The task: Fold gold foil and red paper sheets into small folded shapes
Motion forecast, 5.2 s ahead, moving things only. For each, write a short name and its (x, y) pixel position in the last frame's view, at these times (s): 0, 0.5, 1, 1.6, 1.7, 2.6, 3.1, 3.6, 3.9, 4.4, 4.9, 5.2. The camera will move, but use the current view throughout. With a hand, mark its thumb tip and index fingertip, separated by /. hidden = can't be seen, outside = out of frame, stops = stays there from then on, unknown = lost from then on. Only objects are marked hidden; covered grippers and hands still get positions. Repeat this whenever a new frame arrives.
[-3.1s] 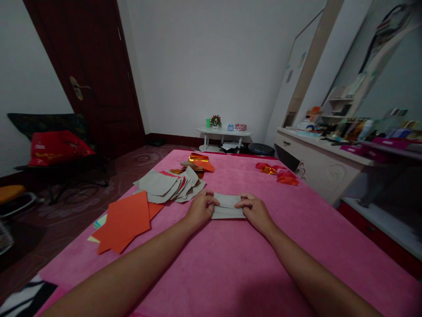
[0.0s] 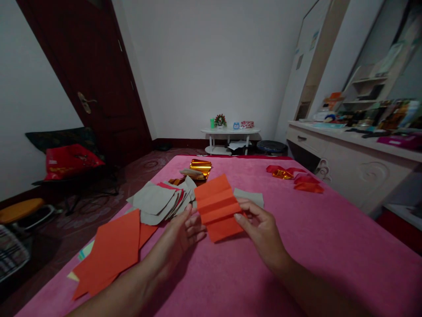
grey-backed gold foil sheet: (251, 198) (251, 198) (251, 198) (251, 198) (251, 198) (251, 198) (251, 198) (251, 198) (251, 198) (251, 198) (251, 198) (244, 205)
creased red paper sheet: (219, 208) (214, 232) (208, 211) (208, 226) (208, 226) (207, 227) (210, 229) (212, 233) (212, 232) (215, 234) (212, 228) (212, 226)
left hand: (191, 206)/(199, 212) (203, 217)/(215, 218) (205, 207)/(205, 201) (199, 207)/(199, 201) (199, 208)/(195, 196) (202, 216)/(200, 199) (206, 218)/(203, 201) (207, 215)/(209, 217) (207, 218)/(207, 216) (210, 221)/(205, 202) (208, 215)/(208, 214) (206, 214)/(206, 212)
right hand: (237, 214)/(233, 212) (238, 220)/(231, 230) (226, 225)/(227, 214) (226, 246)/(216, 242) (225, 247)/(215, 242) (222, 241)/(218, 239) (222, 232)/(218, 227) (222, 231)/(218, 224) (224, 227)/(227, 224) (227, 219)/(230, 231) (246, 202)/(247, 202) (251, 208)/(249, 202)

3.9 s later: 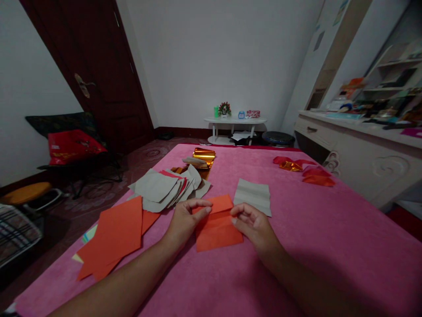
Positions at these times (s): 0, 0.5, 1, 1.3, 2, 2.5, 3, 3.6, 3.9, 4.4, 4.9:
creased red paper sheet: (218, 223) (220, 225) (217, 218) (217, 216) (218, 216) (218, 215) (221, 229) (220, 224) (219, 225) (227, 229) (230, 239)
left hand: (212, 208)/(212, 206) (215, 211)/(209, 192) (213, 205)/(212, 204) (211, 203)/(211, 201) (211, 204)/(212, 201) (210, 215)/(211, 212) (214, 222)/(213, 220) (210, 217)/(209, 215) (214, 221)/(213, 210) (217, 230)/(222, 217) (223, 233)/(226, 233)
right hand: (230, 218)/(233, 214) (233, 210)/(235, 222) (254, 193)/(254, 193) (257, 199)/(255, 193) (259, 206)/(246, 199) (260, 209)/(245, 198) (260, 207)/(245, 200) (241, 231)/(236, 219) (241, 229)/(235, 222) (241, 215)/(242, 227) (263, 190)/(265, 188)

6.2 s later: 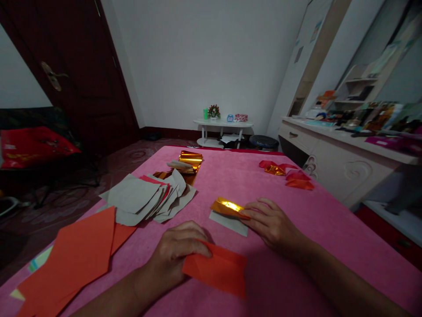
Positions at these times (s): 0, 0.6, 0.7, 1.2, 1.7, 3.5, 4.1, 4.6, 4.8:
creased red paper sheet: (216, 269) (208, 238) (205, 236) (203, 239) (197, 245) stops
left hand: (212, 264)/(216, 260) (201, 228)/(201, 226) (199, 223)/(201, 223) (197, 221)/(198, 221) (192, 221)/(190, 212) unknown
right hand: (252, 223)/(241, 220) (242, 217)/(238, 211) (243, 218)/(236, 209) (219, 220)/(223, 210) (230, 236)/(218, 219) (223, 250)/(225, 265) (225, 251)/(225, 260) (227, 252)/(226, 260) (225, 257)/(223, 262)

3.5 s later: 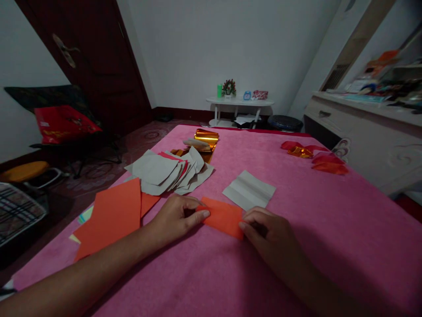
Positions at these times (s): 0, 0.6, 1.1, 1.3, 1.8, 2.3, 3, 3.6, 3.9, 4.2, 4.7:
grey-backed gold foil sheet: (249, 192) (249, 192) (249, 192) (249, 192) (249, 192) (249, 192) (249, 192) (259, 202) (268, 211) (269, 233) (277, 237)
creased red paper sheet: (222, 217) (222, 215) (222, 216) (221, 217) (220, 218) (221, 227) (224, 232) (222, 232) (204, 229) (203, 221) (203, 221)
right hand: (245, 224)/(247, 237) (246, 224)/(247, 233) (247, 226)/(247, 233) (246, 230)/(245, 234) (244, 239)/(238, 247) (243, 251)/(241, 256) (272, 202)/(267, 191) (275, 193)/(270, 198) (284, 199)/(277, 203) (287, 219)/(267, 216) (302, 239)/(285, 234)

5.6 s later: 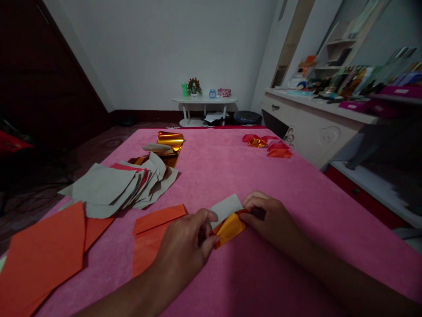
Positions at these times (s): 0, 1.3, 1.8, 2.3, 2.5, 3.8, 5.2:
grey-backed gold foil sheet: (228, 221) (224, 216) (226, 220) (238, 204) (234, 204) (240, 200) (240, 200)
creased red paper sheet: (152, 234) (152, 234) (152, 234) (152, 234) (150, 248) (149, 229) (150, 229)
left hand: (214, 237)/(216, 225) (205, 217)/(203, 224) (196, 220)/(205, 222) (170, 283)/(173, 235) (158, 282)/(161, 232) (142, 232)/(145, 217) (145, 229)/(147, 214)
right hand: (243, 214)/(246, 218) (240, 209)/(245, 210) (252, 208)/(248, 211) (248, 197)/(248, 186) (245, 196)/(241, 188) (180, 217)/(188, 221) (185, 214)/(187, 217)

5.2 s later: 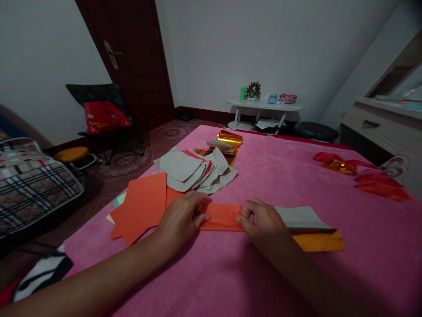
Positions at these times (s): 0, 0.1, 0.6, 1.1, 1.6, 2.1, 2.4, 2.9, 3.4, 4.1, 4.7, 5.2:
creased red paper sheet: (221, 217) (221, 218) (223, 218) (230, 222) (232, 229) (229, 232) (232, 233) (234, 219) (235, 217) (232, 217) (234, 217) (235, 220)
left hand: (209, 215)/(211, 202) (209, 214)/(208, 200) (208, 223)/(206, 208) (209, 208)/(210, 213) (217, 217)/(217, 218) (218, 207)/(222, 211) (220, 210)/(221, 215) (217, 206)/(213, 213) (217, 207)/(217, 195) (222, 220)/(222, 202) (222, 221)/(223, 200) (219, 213)/(221, 201)
right hand: (244, 216)/(247, 221) (243, 216)/(245, 215) (244, 216)/(246, 219) (272, 220)/(263, 210) (266, 235)/(258, 240) (249, 257)/(246, 262) (251, 252)/(250, 265) (255, 226)/(267, 246) (258, 218)/(263, 218) (253, 228)/(255, 233) (256, 229)/(251, 235) (252, 227)/(258, 233)

